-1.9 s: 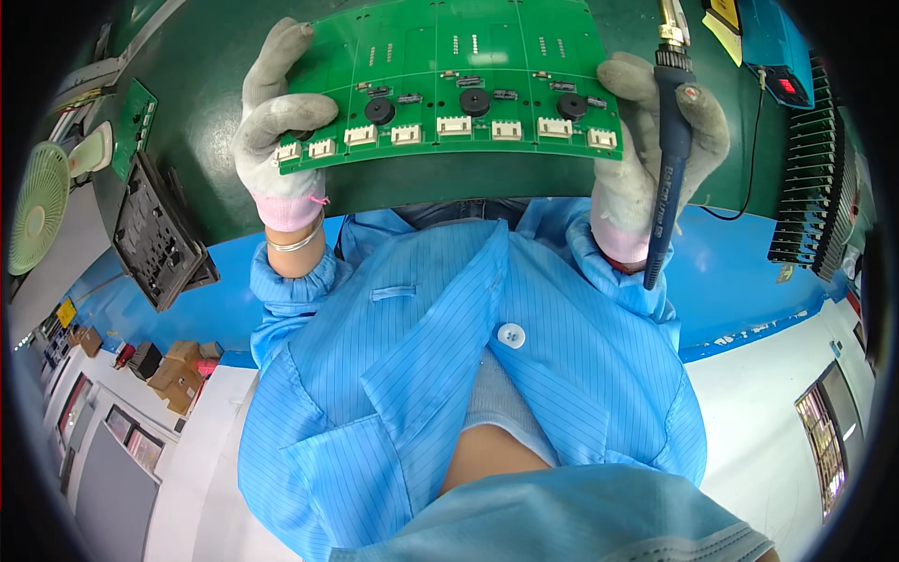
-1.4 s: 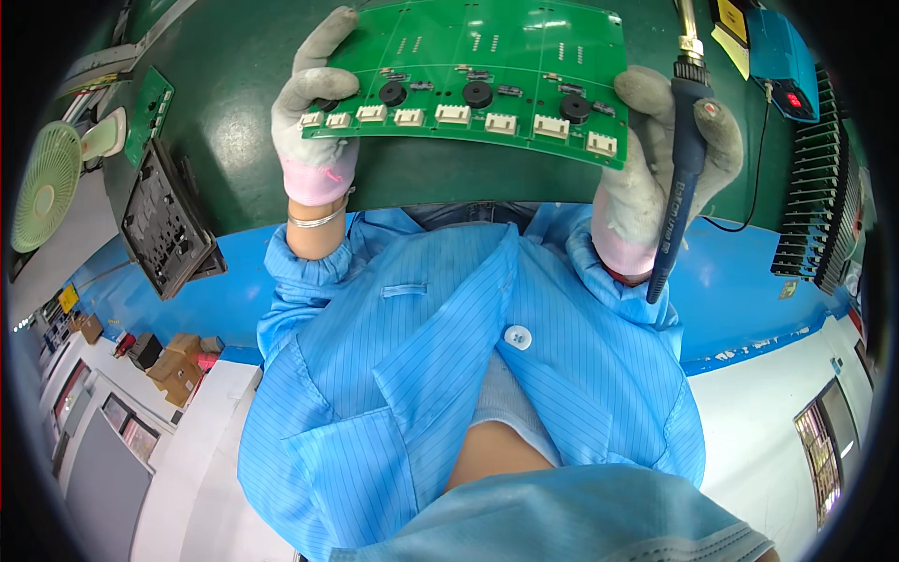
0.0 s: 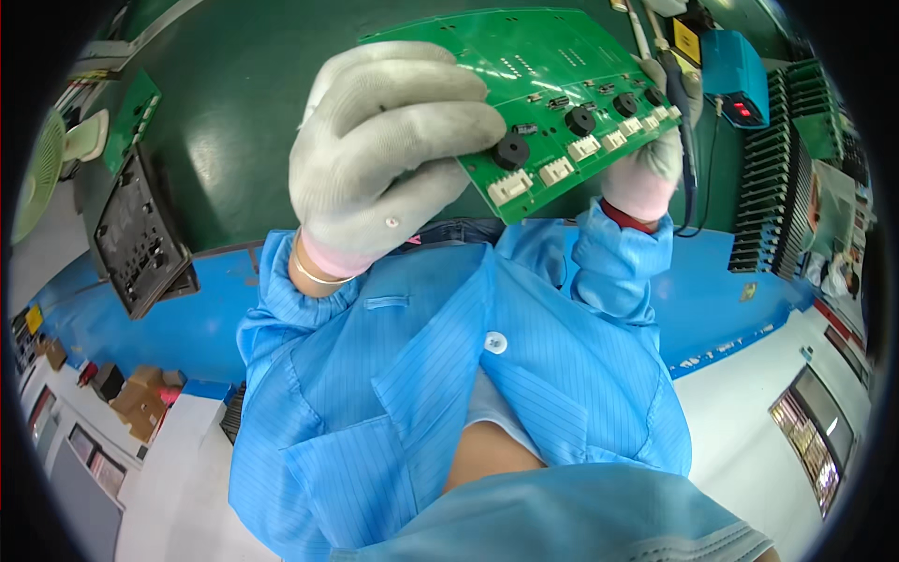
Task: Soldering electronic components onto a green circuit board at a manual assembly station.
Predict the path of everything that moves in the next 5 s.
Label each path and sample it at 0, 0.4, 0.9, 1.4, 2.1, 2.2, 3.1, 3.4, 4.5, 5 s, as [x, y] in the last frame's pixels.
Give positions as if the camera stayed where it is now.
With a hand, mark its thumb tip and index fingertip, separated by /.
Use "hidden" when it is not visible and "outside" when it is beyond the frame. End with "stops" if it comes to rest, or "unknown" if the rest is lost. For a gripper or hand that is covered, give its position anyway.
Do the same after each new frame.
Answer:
green circuit board with white connectors: [551, 87] [563, 114] [514, 89] [453, 77] [432, 78] [429, 77] [438, 59] [479, 54] [529, 65] [540, 101]
soldering iron with dark blue handle: [676, 87] [675, 90] [709, 126] [708, 175] [695, 178] [692, 173] [669, 125] [676, 106] [690, 106] [688, 114]
left hand: [460, 163]/[477, 126] [478, 227]/[484, 191] [385, 144]/[360, 107] [333, 82]/[332, 49] [288, 77]/[330, 36] [288, 73]/[328, 37] [296, 64]/[324, 35] [323, 65]/[334, 38] [423, 115]/[427, 52] [437, 146]/[451, 75]
right hand: [659, 109]/[691, 88] [673, 117]/[658, 72] [676, 158]/[729, 121] [633, 195]/[728, 168] [602, 208]/[727, 191] [598, 206]/[728, 189] [599, 138]/[687, 119] [628, 113]/[686, 98] [663, 104]/[700, 99] [655, 102]/[695, 84]

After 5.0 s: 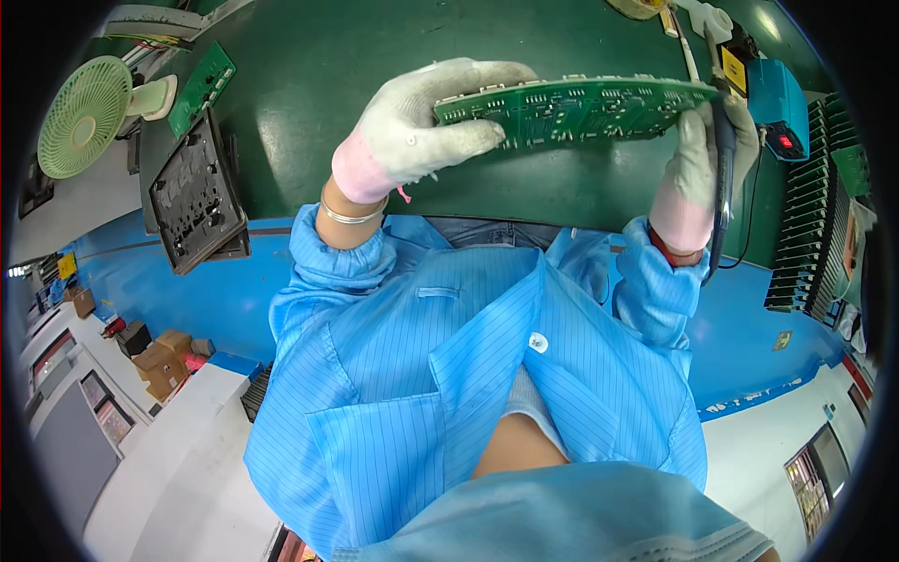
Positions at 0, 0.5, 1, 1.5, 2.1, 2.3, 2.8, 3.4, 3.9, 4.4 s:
green circuit board with white connectors: [590, 110] [550, 91] [585, 110] stops
soldering iron with dark blue handle: [723, 129] [608, 136] [608, 155] [653, 181] [612, 174] [610, 177] [604, 178] stops
thin solder wire: hidden hidden hidden hidden [521, 112] [531, 108] [539, 108] [546, 110] [550, 114] hidden
left hand: [497, 140]/[512, 80] [508, 119]/[519, 98] [508, 7]/outside [516, 35]/[516, 30] [506, 114]/[511, 104] [513, 105]/[518, 103] [524, 104]/[526, 103] [533, 105]/[535, 103] [541, 111]/[541, 109] [526, 88]/[537, 54]
right hand: [693, 116]/[729, 101] [552, 160]/[596, 104] [593, 177]/[595, 142] [619, 198]/[647, 169] [611, 187]/[622, 156] [609, 187]/[618, 160] [600, 187]/[609, 162] [601, 181]/[610, 164] [604, 183]/[609, 170] [601, 186]/[605, 171]

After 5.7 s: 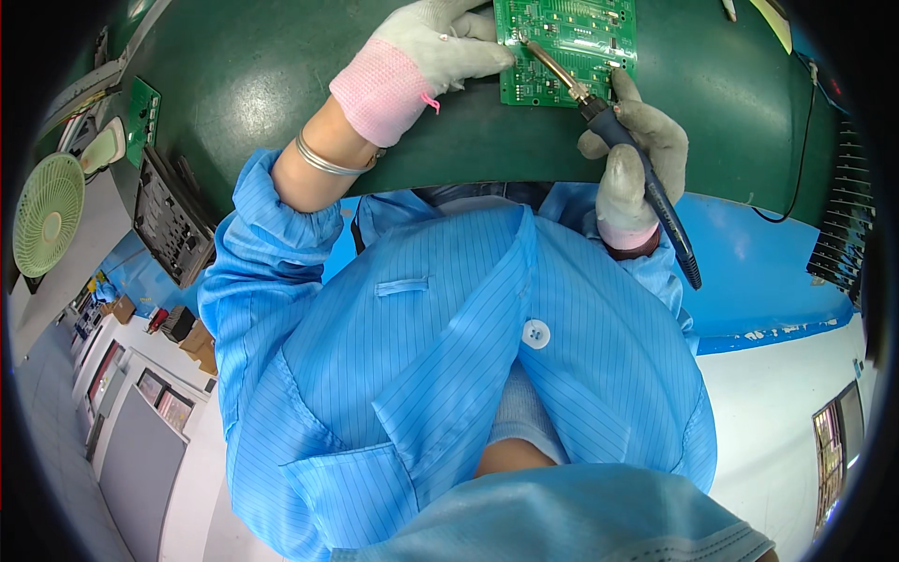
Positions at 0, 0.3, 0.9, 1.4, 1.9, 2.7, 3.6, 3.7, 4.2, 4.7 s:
green circuit board with white connectors: [565, 28] [565, 28] [565, 28] [562, 28] [563, 30] outside [451, 47] [464, 40] [469, 39] outside
soldering iron with dark blue handle: [614, 131] [614, 134] [609, 128] [605, 126] [612, 139] hidden [619, 48] [641, 56] [652, 52] hidden
left hand: [526, 57]/outside [524, 55]/[524, 6] [521, 55]/[522, 8] [517, 57]/[524, 15] [518, 57]/[525, 18] [309, 47]/outside [379, 139]/[382, 49] [350, 139]/[292, 51] [382, 84]/[379, 38] [370, 47]/[362, 4]

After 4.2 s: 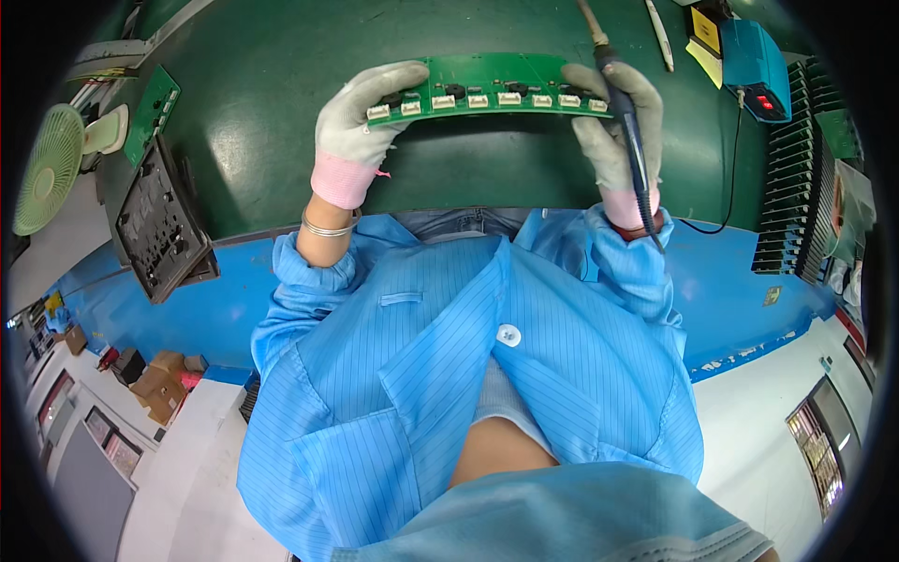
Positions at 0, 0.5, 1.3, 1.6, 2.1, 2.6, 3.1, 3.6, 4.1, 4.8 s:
green circuit board with white connectors: [492, 84] [513, 51] [573, 14] [540, 14] outside [762, 84] [838, 254] [847, 238] [842, 164] [833, 137]
soldering iron with dark blue handle: [620, 96] [777, 83] [752, 25] [776, 42] [748, 50] stops
left hand: [413, 111]/[420, 73] [425, 75]/[427, 41] [445, 45]/outside [433, 46]/[436, 5] [444, 47]/[448, 5] [630, 81]/[665, 54] [687, 20]/[694, 21] [702, 57]/[701, 54] [685, 89]/[697, 71] [489, 86]/[485, 56]
right hand: [584, 118]/[613, 71] [766, 68]/[768, 56] [758, 19]/[748, 15] [767, 26]/[758, 20] [740, 23]/[723, 14] [802, 175]/[798, 149] [833, 304]/[842, 288] [847, 274]/[852, 267] unknown

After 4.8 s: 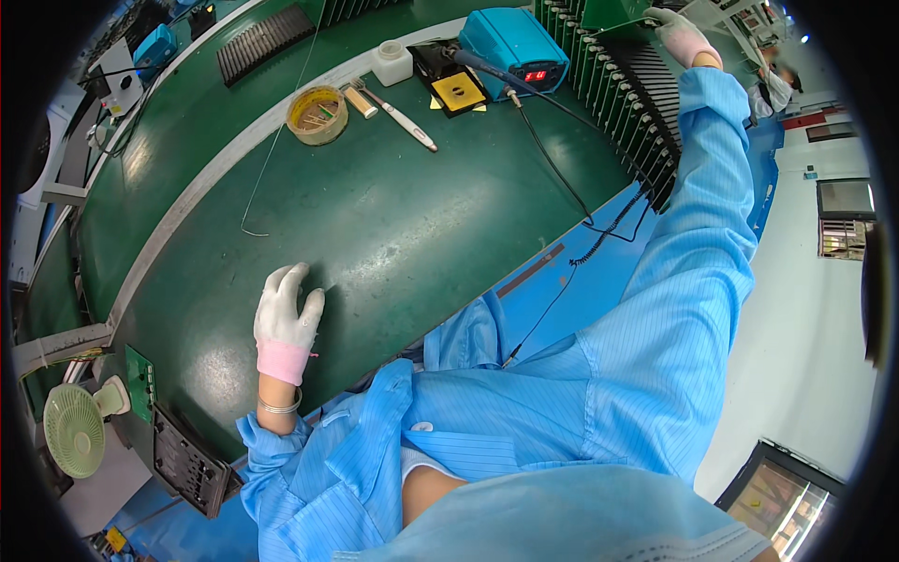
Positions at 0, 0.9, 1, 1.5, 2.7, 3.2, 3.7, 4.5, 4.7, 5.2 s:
green circuit board with white connectors: [139, 382] [139, 382] [139, 382] [138, 385] [236, 357] [235, 349] [235, 359] [231, 355] [224, 340] [236, 339]
left hand: [314, 294]/[301, 272] [217, 257]/[217, 247] [215, 260]/[214, 249] [154, 339]/[143, 342] [224, 356]/[207, 341] [245, 338]/[240, 324] [252, 338]/[245, 332] [255, 358]/[244, 344] [253, 359]/[247, 343] [257, 377]/[222, 364]
right hand: [658, 29]/[648, 16] outside outside [700, 36]/[701, 6] [279, 307]/[266, 293] [256, 315]/[243, 310] [255, 335]/[239, 330] [254, 330]/[244, 325] [253, 338]/[248, 330] [285, 313]/[275, 306]

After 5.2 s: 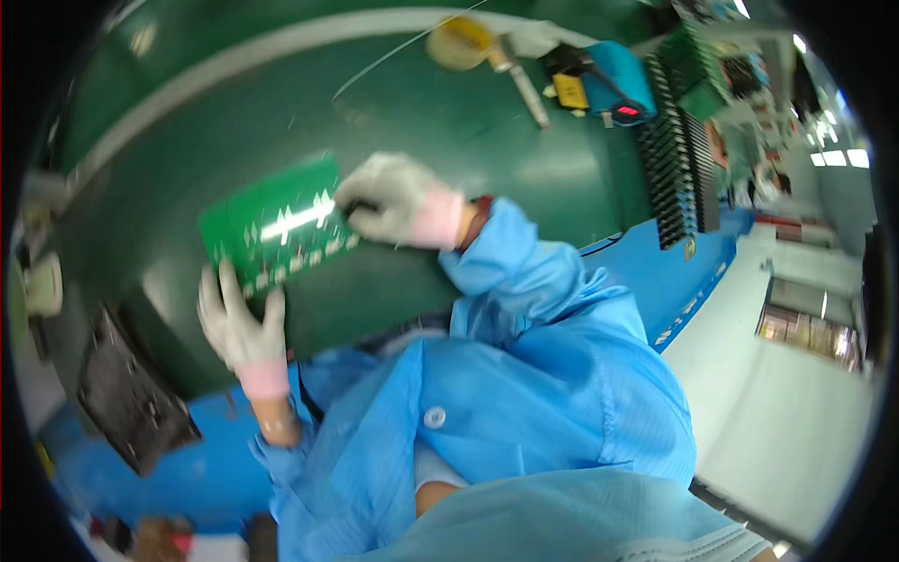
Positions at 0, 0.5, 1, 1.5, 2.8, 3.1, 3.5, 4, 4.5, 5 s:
green circuit board with white connectors: [281, 225] [287, 232] [285, 236] [288, 236] [298, 242] [299, 242] [301, 238] [296, 240] [287, 231] [292, 280]
left hand: [273, 287]/[231, 257] [283, 281]/[245, 254] [283, 288]/[244, 260] [282, 288]/[243, 260] [280, 290]/[245, 264] [282, 286]/[246, 260] [286, 291]/[251, 262] [284, 288]/[247, 257] [358, 273]/[338, 224] [333, 336]/[336, 285]
right hand: [364, 213]/[352, 202] [364, 224]/[347, 213] [357, 228]/[342, 217] [356, 227]/[342, 217] [358, 224]/[348, 212] [361, 224]/[350, 213] [363, 222]/[350, 212] [358, 224]/[340, 216] [393, 220]/[393, 182] [402, 278]/[375, 250]

